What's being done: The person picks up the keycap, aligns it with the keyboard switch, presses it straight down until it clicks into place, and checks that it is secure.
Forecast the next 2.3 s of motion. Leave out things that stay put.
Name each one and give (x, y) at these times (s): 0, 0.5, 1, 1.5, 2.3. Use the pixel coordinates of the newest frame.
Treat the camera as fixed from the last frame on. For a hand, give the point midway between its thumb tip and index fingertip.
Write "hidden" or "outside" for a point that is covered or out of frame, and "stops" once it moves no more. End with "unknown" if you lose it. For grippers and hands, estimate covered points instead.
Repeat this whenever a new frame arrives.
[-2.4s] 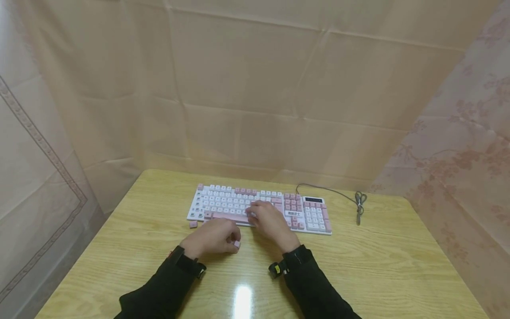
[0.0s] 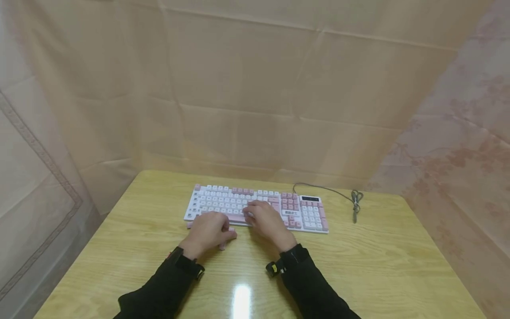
left hand: (232, 236) (232, 234) (231, 232) (225, 227) unknown

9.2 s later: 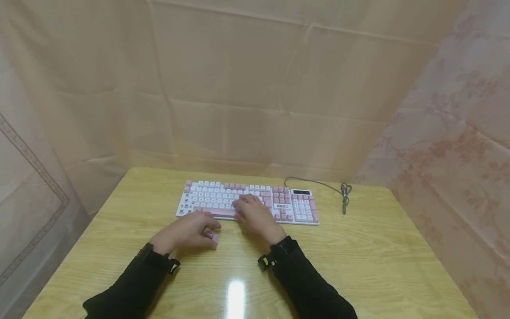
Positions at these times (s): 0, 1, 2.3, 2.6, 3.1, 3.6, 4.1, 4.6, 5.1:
medium pink keycap: (215, 239) (217, 236) (221, 236) (220, 236) (218, 235) (218, 232) stops

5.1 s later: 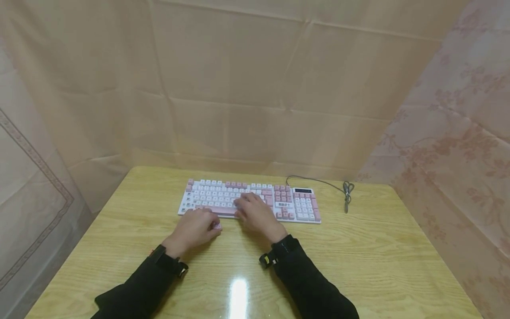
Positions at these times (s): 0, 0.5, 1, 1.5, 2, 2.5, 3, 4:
medium pink keycap: (218, 227) (218, 227) (212, 216) (192, 192) (189, 190) stops
left hand: (221, 229) (222, 229) (216, 219) (196, 195) (192, 191) stops

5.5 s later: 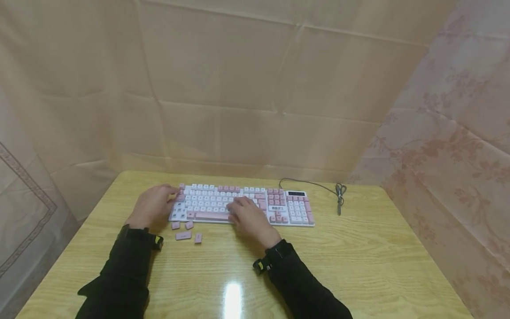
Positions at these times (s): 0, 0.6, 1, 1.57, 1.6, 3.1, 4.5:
left hand: (181, 197) (181, 198) (182, 198) (181, 199) (181, 199) (181, 220) (186, 241)

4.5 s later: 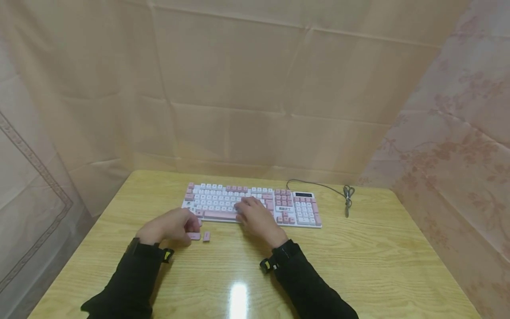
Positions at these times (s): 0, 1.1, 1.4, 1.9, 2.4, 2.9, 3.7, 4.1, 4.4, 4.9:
long pink keycap: (194, 236) (196, 232) (195, 232) (195, 230) (196, 214) (190, 201) (189, 206) stops
left hand: (195, 239) (196, 235) (196, 235) (196, 234) (198, 216) (192, 204) stops

